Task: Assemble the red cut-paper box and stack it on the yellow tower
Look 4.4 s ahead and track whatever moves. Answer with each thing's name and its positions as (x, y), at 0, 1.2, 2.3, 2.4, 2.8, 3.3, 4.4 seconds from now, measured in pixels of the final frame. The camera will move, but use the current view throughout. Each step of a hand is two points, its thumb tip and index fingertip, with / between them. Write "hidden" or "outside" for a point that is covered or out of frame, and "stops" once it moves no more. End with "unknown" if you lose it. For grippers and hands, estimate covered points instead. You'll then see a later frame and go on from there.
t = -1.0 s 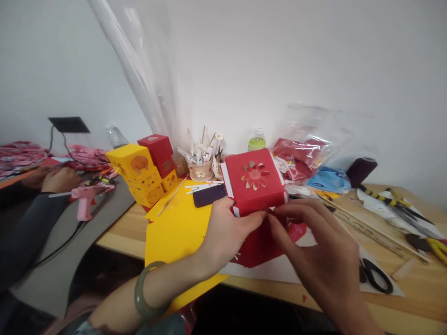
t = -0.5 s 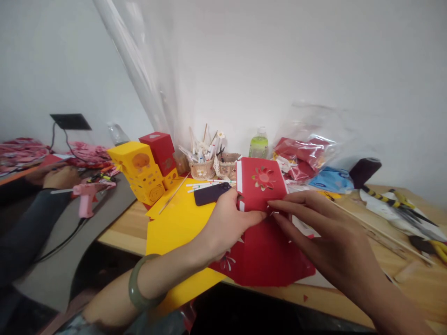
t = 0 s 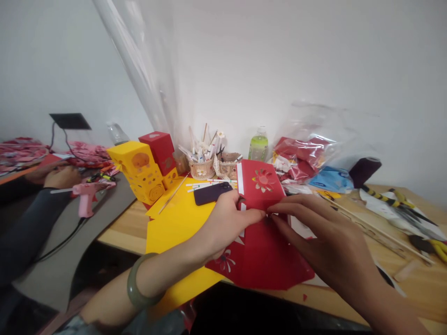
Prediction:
red cut-paper box: (264, 228) (259, 224) (261, 224) (263, 226) (271, 241) (270, 242) (272, 245)
left hand: (268, 212)/(266, 204) (245, 190)/(251, 189) (245, 189)/(252, 185) (246, 190)/(254, 186) (269, 233)/(264, 210) (271, 233)/(267, 213) (268, 244)/(265, 217)
right hand: (280, 212)/(270, 213) (283, 226)/(272, 209) (282, 223)/(292, 202) (277, 223)/(280, 206) (277, 228)/(272, 209) (273, 229)/(274, 203) (273, 240)/(275, 201)

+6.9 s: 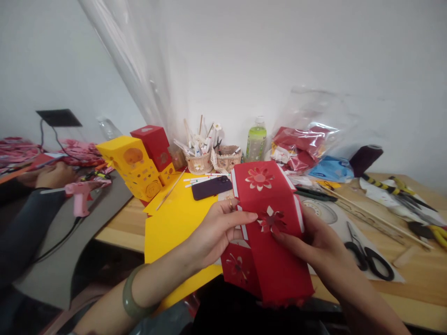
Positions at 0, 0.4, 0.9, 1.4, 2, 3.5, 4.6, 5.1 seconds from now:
red cut-paper box: (272, 240) (271, 239) (268, 241) (268, 242) (268, 244) (248, 177) (253, 183) (253, 188)
left hand: (260, 215)/(262, 207) (261, 219)/(262, 210) (265, 216)/(261, 209) (263, 210)/(265, 204) (263, 211)/(264, 203) (234, 166)/(228, 152) (234, 175)/(228, 160) (237, 174)/(237, 155)
right hand: (271, 223)/(266, 200) (269, 225)/(262, 207) (266, 223)/(261, 208) (265, 221)/(260, 204) (266, 223)/(261, 201) (282, 202)/(270, 191) (291, 198)/(286, 194) (292, 195)/(288, 191)

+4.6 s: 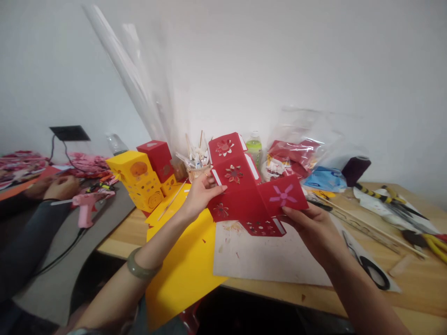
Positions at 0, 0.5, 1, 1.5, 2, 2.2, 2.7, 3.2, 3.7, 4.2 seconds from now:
red cut-paper box: (248, 194) (248, 198) (268, 209) (248, 220) (241, 223) (239, 222) (234, 220) (234, 221) (239, 225) (239, 224)
left hand: (231, 186)/(225, 172) (233, 185)/(233, 168) (289, 283)/(295, 287) (252, 229)/(244, 217) (248, 231)/(244, 221) (248, 229)/(242, 219) (246, 227)/(244, 218) (240, 224)/(233, 212) (252, 231)/(247, 216) (256, 233)/(253, 216)
right hand: (282, 207)/(278, 203) (282, 204)/(279, 200) (285, 208)/(285, 205) (268, 229)/(270, 217) (259, 230)/(259, 223) (266, 234)/(270, 218) (268, 240)/(259, 231) (269, 233)/(264, 233) (263, 232)/(264, 238) (260, 235)/(262, 241)

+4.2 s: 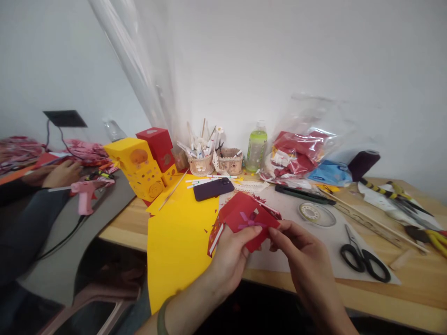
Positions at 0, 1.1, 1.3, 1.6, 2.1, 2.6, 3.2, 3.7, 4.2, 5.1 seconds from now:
red cut-paper box: (244, 216) (245, 217) (238, 216) (239, 214) (238, 215) (248, 217) (249, 218) (244, 220) (250, 223) (259, 222)
left hand: (263, 225)/(259, 208) (264, 224)/(260, 214) (261, 220)/(257, 208) (258, 219)/(253, 207) (261, 221)/(256, 211) (265, 228)/(258, 215) (261, 222)/(258, 209) (261, 228)/(268, 219) (262, 237)/(262, 223) (252, 225)/(258, 221)
right hand: (267, 228)/(268, 233) (270, 224)/(273, 230) (273, 225)/(278, 225) (270, 232)/(263, 223) (274, 226)/(271, 224) (271, 226)/(271, 241) (261, 239)/(261, 224) (268, 236)/(264, 220) (262, 253)/(264, 230) (259, 245)/(259, 233)

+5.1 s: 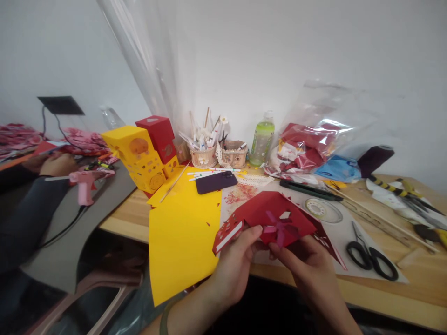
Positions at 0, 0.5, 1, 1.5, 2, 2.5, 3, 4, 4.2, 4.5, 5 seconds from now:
red cut-paper box: (267, 218) (256, 217) (250, 212) (261, 213) (261, 217) (262, 216) (254, 224) (278, 213) (283, 210) (283, 213) (272, 226)
left hand: (261, 222)/(266, 217) (270, 227)/(269, 222) (252, 213)/(249, 205) (267, 228)/(261, 213) (270, 234)/(265, 223) (265, 234)/(262, 221) (271, 238)/(267, 231) (250, 253)/(254, 231) (224, 256)/(229, 210) (218, 231)/(219, 202) (220, 234)/(217, 219)
right hand: (267, 242)/(266, 229) (261, 246)/(263, 234) (280, 253)/(270, 223) (290, 228)/(281, 229) (288, 232)/(286, 232) (286, 230)/(283, 227) (283, 228)/(279, 224) (307, 221)/(297, 224) (314, 231)/(307, 229) (320, 231)/(317, 221) (318, 223)/(308, 218)

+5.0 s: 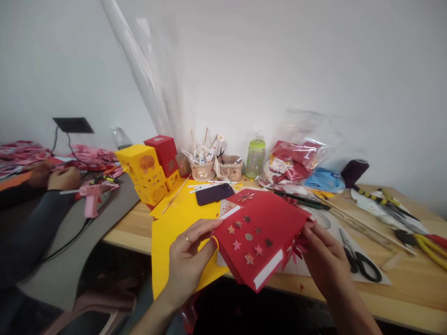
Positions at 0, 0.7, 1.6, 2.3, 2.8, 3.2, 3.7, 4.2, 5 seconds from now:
red cut-paper box: (263, 229) (272, 228) (248, 216) (235, 202) (268, 180) (273, 168) (278, 200) (271, 215) (275, 212)
left hand: (218, 237)/(216, 223) (238, 230)/(240, 222) (259, 252)/(259, 250) (232, 223)/(232, 218) (224, 168)/(218, 164) (213, 143)/(212, 136) (242, 170)/(228, 168) (262, 211)/(257, 203) (257, 209)/(262, 206)
right hand: (300, 226)/(294, 223) (296, 216)/(283, 215) (272, 251)/(273, 252) (316, 218)/(313, 218) (280, 221)/(261, 218) (302, 219)/(289, 222) (297, 234)/(285, 231) (284, 239)/(280, 234) (294, 225)/(297, 240)

